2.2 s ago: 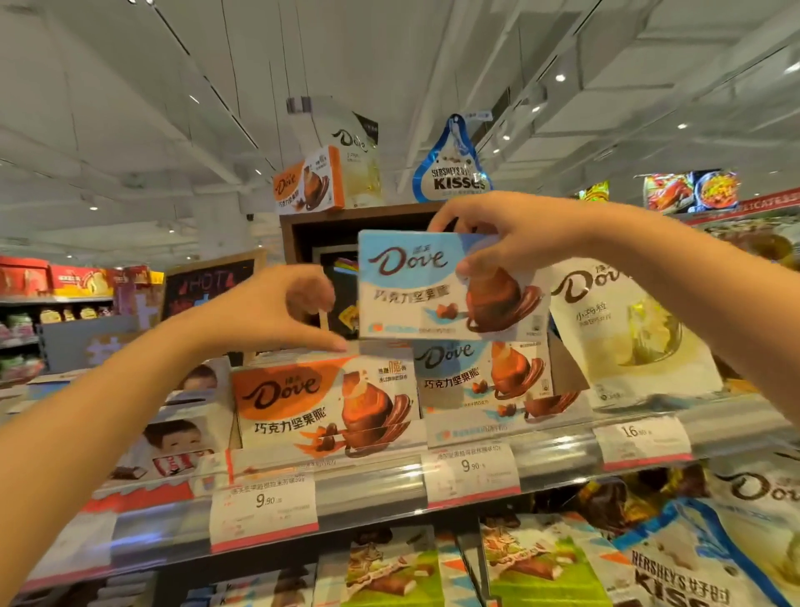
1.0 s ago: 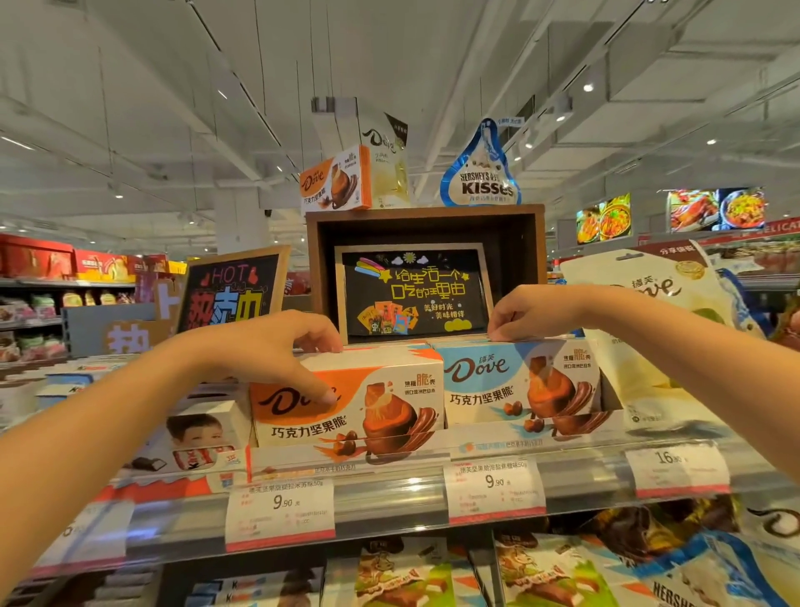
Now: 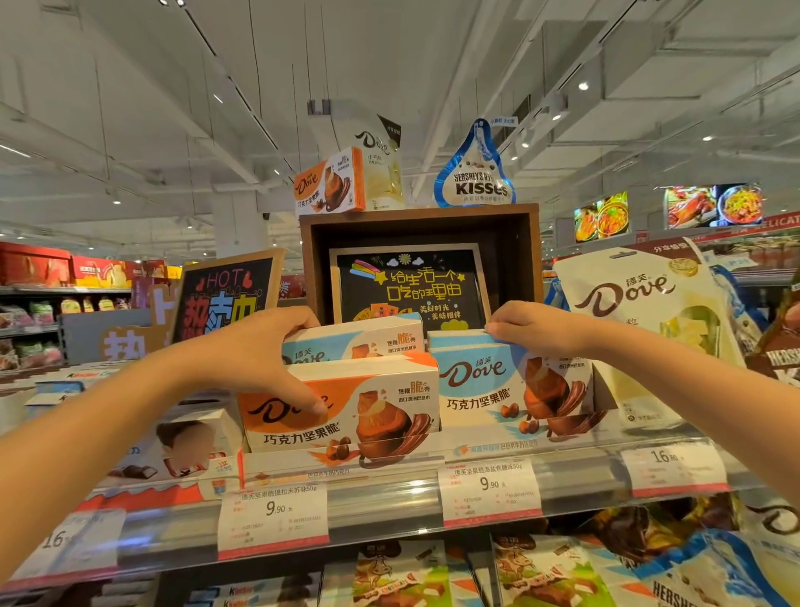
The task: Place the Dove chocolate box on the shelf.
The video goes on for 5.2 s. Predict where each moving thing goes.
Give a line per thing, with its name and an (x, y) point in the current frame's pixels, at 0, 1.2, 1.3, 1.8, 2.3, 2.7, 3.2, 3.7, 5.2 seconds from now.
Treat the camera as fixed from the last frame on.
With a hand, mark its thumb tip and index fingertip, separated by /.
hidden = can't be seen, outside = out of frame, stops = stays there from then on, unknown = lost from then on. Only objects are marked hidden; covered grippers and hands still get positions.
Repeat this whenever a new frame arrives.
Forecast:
blue and white Dove chocolate box: (355, 343) (356, 344) (352, 338) (269, 232) (237, 230) (240, 233) (250, 235) (315, 284) (520, 364)
orange and white Dove chocolate box: hidden (487, 285) (479, 268) (399, 248) (344, 338) (341, 342) (336, 365) (339, 362) hidden
left hand: (329, 408)/(327, 345) (332, 347)/(326, 345) (324, 330)/(319, 331) (236, 222)/(223, 224) (186, 222)/(186, 217) (191, 226)/(194, 215) (200, 227)/(206, 216) (291, 267)/(286, 255) (468, 364)/(469, 300)
right hand: (482, 326)/(489, 343) (501, 273)/(494, 271) (498, 252)/(500, 237) (408, 231)/(413, 196) (353, 321)/(351, 303) (349, 326)/(338, 294) (342, 366)/(311, 342) (418, 232)/(384, 153) (535, 344)/(517, 322)

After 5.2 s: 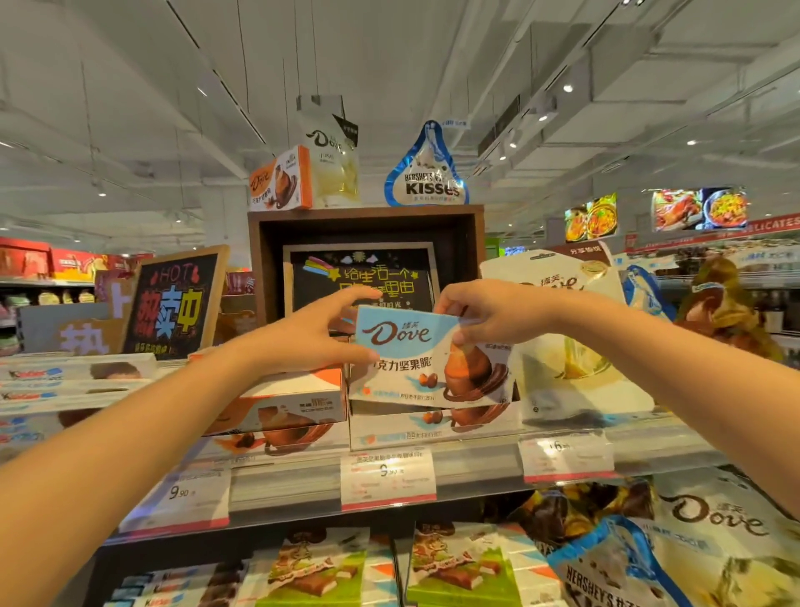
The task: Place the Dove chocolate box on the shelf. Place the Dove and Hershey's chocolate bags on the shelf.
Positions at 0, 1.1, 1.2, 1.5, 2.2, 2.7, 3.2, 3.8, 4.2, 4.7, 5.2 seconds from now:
blue and white Dove chocolate box: (432, 358) (444, 383) stops
white Dove chocolate bag: (569, 340) (558, 335) (555, 334) (543, 330) (558, 313) (648, 350) (742, 557) outside (599, 594) (550, 563) (566, 543)
brown Hershey's Kisses bag: (725, 313) (725, 313) (725, 313) (785, 349) (789, 345) outside outside (741, 500) (796, 556) stops
blue Hershey's Kisses bag: (619, 569) (619, 569) (619, 569) (619, 569) (619, 569) (619, 569) (619, 569) (619, 569) (619, 569) (651, 605) (764, 530)
left hand: (380, 357)/(387, 297) (519, 301)/(494, 276) (543, 298)/(489, 262) (571, 319)/(484, 266) (546, 289)/(542, 293) (660, 299)/(658, 271) (789, 526)/(743, 475) outside/(710, 562) (617, 552)/(625, 575) (564, 533)/(583, 531) (583, 496)/(601, 465)
right hand: (448, 340)/(435, 319) (604, 302)/(600, 285) (662, 295)/(664, 281) (722, 318)/(764, 254) (718, 311)/(729, 320) outside/(798, 297) (772, 457)/(773, 459) (712, 555)/(692, 562) (680, 574)/(709, 541) (638, 582)/outside (767, 521)/outside

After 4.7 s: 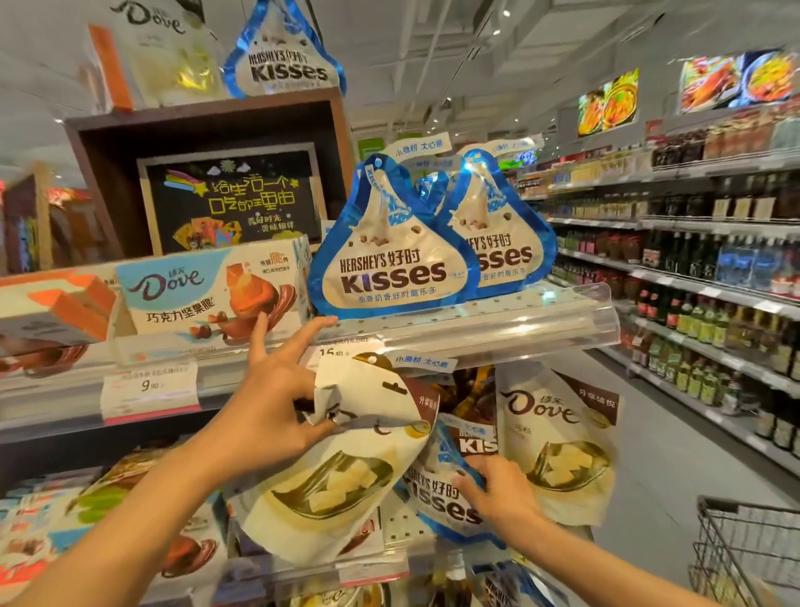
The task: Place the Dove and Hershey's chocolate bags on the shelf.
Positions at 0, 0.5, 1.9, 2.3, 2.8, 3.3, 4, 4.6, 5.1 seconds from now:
white Dove chocolate bag: (340, 457) (333, 440) (348, 449) (347, 454) (373, 475) (415, 526) (335, 477) (361, 459) (368, 458)
brown Hershey's Kisses bag: (465, 419) (465, 419) (465, 419) (465, 419) (465, 419) (449, 450) (435, 476) (445, 466) (448, 454)
blue Hershey's Kisses bag: (448, 486) (503, 423) (376, 237) (376, 249) stops
left hand: (339, 432)/(337, 431) (337, 400)/(343, 371) (344, 413)/(344, 389) (342, 413)/(344, 391) (357, 440)/(351, 426) (398, 480)/(399, 459) (336, 460)/(333, 435) (358, 432)/(356, 406) (361, 436)/(356, 409)
right hand: (450, 467)/(459, 488) (524, 413)/(532, 440) (401, 223)/(407, 223) (401, 253)/(396, 227) (443, 341)/(445, 332) (453, 481)/(440, 465) (456, 456)/(453, 463) (466, 455)/(458, 448) (510, 457)/(516, 415)

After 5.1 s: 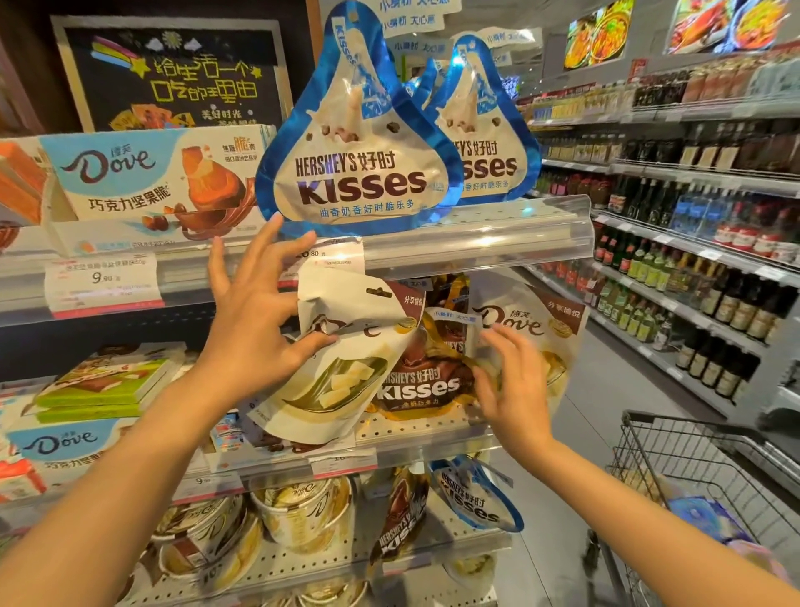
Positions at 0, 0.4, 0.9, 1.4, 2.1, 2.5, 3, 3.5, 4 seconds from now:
white Dove chocolate bag: (344, 359) (342, 357) (348, 359) (439, 449) (409, 506) (385, 515) (380, 506) (370, 497) (361, 378)
white Dove chocolate bag: (531, 338) (531, 338) (543, 349) (563, 397) (396, 413) (365, 433) (356, 419) (369, 403) (382, 263)
blue Hershey's Kisses bag: (475, 494) (475, 494) (475, 494) (475, 494) (475, 494) (475, 494) (472, 485) (497, 502) (494, 386)
left hand: (337, 338)/(332, 313) (339, 338)/(329, 318) (342, 338)/(336, 320) (419, 426)/(419, 399) (377, 484)/(387, 475) (365, 507)/(370, 484) (354, 502)/(361, 479) (368, 480)/(348, 485) (368, 346)/(356, 351)
right hand: (477, 365)/(487, 327) (532, 354)/(608, 319) (557, 355)/(554, 355) (573, 394)/(566, 390) (453, 469)/(437, 450) (489, 501)/(508, 475) (478, 483)/(480, 485) (495, 487)/(493, 479) (479, 369)/(497, 380)

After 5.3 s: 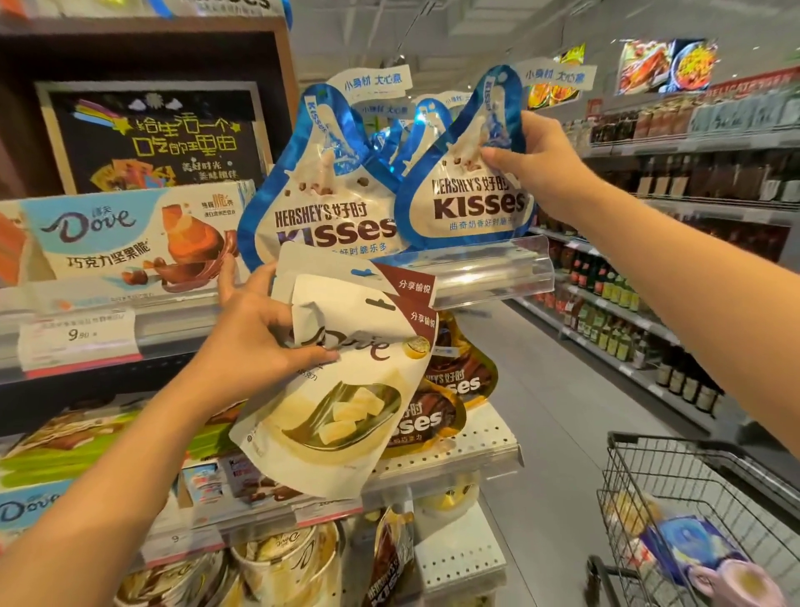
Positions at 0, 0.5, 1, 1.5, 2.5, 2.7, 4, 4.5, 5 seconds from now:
white Dove chocolate bag: (340, 388) (345, 391) (341, 417) (430, 481) (461, 518) stops
white Dove chocolate bag: (350, 267) (354, 275) (317, 299) (358, 399) (361, 503) (358, 502) (344, 510) (362, 577) (370, 549)
blue Hershey's Kisses bag: (469, 173) (467, 183) (468, 194) stops
brown Hershey's Kisses bag: (390, 557) (390, 557) (390, 557) (390, 557) (390, 557) (390, 557) (396, 580) (474, 570) (484, 567)
left hand: (341, 357)/(314, 359) (343, 355)/(332, 350) (328, 387)/(314, 386) (368, 454)/(378, 471) (324, 515)/(346, 483) (321, 524)/(343, 487) (313, 531)/(322, 499) (334, 595)/(350, 573) (360, 554)/(366, 543)
right hand: (480, 153)/(476, 134) (470, 182)/(501, 117) (403, 360)/(448, 319) (457, 478)/(458, 424) (464, 518)/(464, 506) (467, 520)/(465, 510) (400, 568)/(414, 556) (472, 553)/(480, 549) (484, 558)/(504, 560)

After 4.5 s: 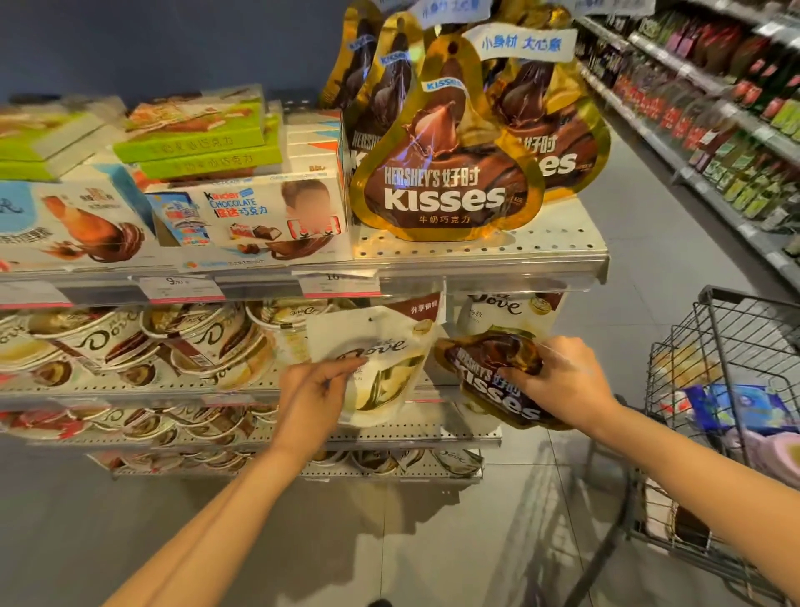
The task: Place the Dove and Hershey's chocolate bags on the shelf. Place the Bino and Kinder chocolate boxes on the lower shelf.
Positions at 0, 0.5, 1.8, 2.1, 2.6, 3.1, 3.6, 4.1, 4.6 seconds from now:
white Dove chocolate bag: (372, 359) (390, 339) (402, 346) stops
brown Hershey's Kisses bag: (500, 379) (514, 380) (549, 168) (530, 183) (525, 174) (536, 175) (536, 163) stops
stack of green Bino chocolate boxes: (200, 135) (200, 135) (200, 135) (200, 135) (200, 135) (200, 135) (200, 135) (202, 123) (228, 126)
stack of green Bino chocolate boxes: (50, 138) (50, 138) (50, 138) (50, 138) (50, 138) (50, 138) (50, 138) (50, 138) (86, 156)
left hand: (341, 369)/(360, 353) (378, 341)/(387, 333) (363, 315)/(384, 275) (367, 325)/(383, 286) (375, 315)/(389, 282) (377, 280)/(390, 245) (202, 190)/(158, 111) (184, 174)/(184, 103) (109, 152)/(60, 113)
right hand: (502, 364)/(512, 362) (516, 371)/(541, 378) (557, 160)/(593, 152) (542, 173)/(573, 164) (530, 215)/(574, 116) (541, 212)/(585, 131) (268, 101)/(301, 112) (216, 100)/(248, 112) (229, 115)/(280, 119)

